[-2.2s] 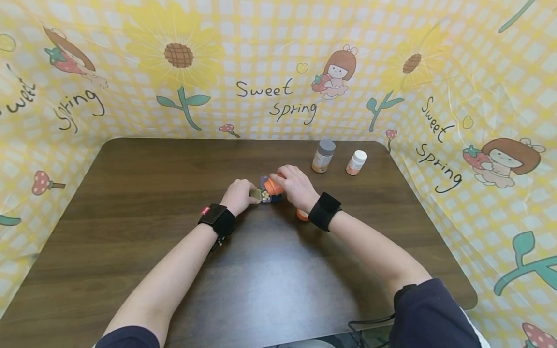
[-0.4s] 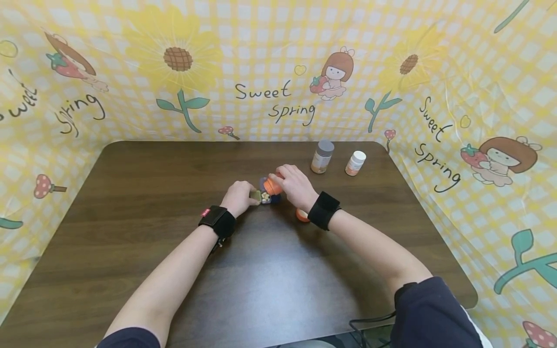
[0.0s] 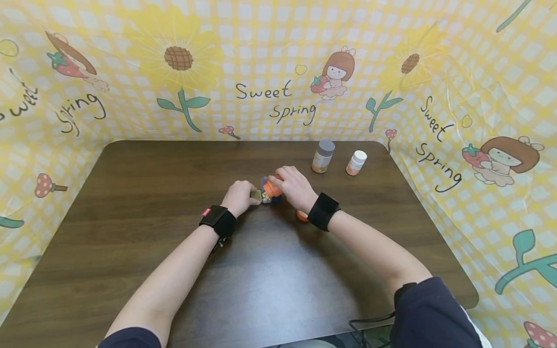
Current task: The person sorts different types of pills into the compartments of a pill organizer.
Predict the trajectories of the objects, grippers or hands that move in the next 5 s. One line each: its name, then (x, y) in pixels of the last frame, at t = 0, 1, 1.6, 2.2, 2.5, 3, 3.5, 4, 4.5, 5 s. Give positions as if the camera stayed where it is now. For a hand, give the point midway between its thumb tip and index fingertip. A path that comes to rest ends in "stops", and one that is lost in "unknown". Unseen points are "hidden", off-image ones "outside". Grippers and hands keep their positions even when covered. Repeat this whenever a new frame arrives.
orange pill bottle: (274, 188) (275, 188) (275, 186) (273, 183) (278, 178) (280, 185) (275, 215) (273, 223) stops
left hand: (250, 197) (250, 197) (250, 197) (249, 195) (247, 195) (244, 197) (251, 213) (268, 221) stops
right hand: (269, 180) (267, 179) (269, 178) (269, 176) (271, 177) (268, 187) (263, 213) (262, 222) (263, 225) (290, 207)

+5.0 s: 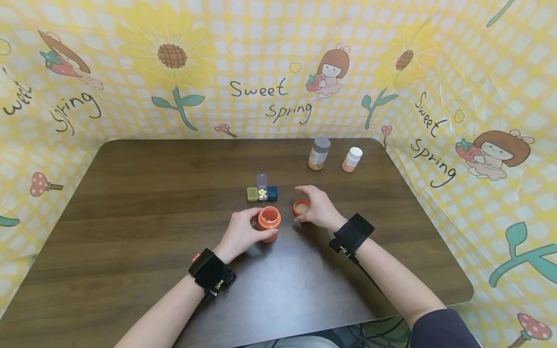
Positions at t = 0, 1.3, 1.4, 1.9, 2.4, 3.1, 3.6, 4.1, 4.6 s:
orange bottle cap: (301, 208) (287, 205) (284, 206) (272, 211) stops
right hand: (286, 204) (277, 206) (274, 207) (265, 209) (259, 212) (246, 209) (263, 215) (263, 209) (247, 208)

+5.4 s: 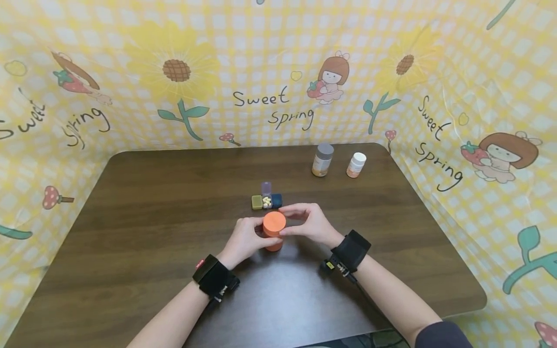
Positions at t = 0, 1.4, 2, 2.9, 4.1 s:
orange pill bottle: (273, 236) (273, 236) (274, 236) (311, 205) (338, 165)
orange bottle cap: (274, 222) (274, 221) (275, 222) (315, 190) (343, 152)
left hand: (270, 231) (269, 233) (269, 231) (246, 203) (251, 202)
right hand: (270, 219) (260, 221) (261, 221) (301, 190) (331, 150)

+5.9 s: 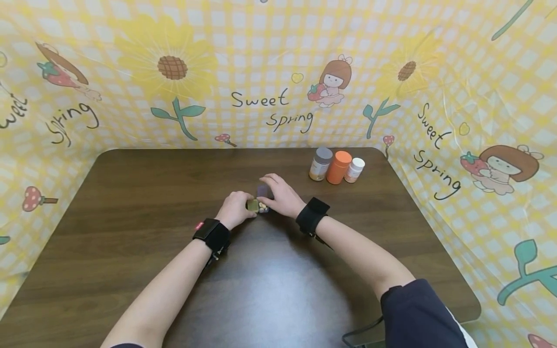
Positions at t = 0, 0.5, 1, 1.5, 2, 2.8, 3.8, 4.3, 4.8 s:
right hand: (251, 189) (250, 196) (252, 204) (252, 208) (253, 208) (255, 208) (255, 208) (253, 210) (244, 208)

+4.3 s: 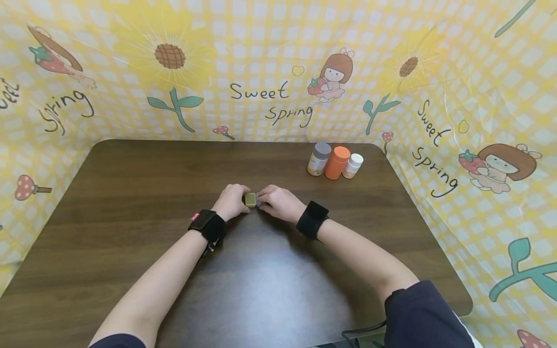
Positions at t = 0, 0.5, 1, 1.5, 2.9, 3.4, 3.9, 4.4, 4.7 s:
three-color pill organizer: (259, 200) (248, 200) (247, 200) (259, 196) stops
right hand: (250, 204) (241, 202) (240, 204) (240, 201) (239, 190) (239, 181) (240, 181) (245, 174) (264, 174)

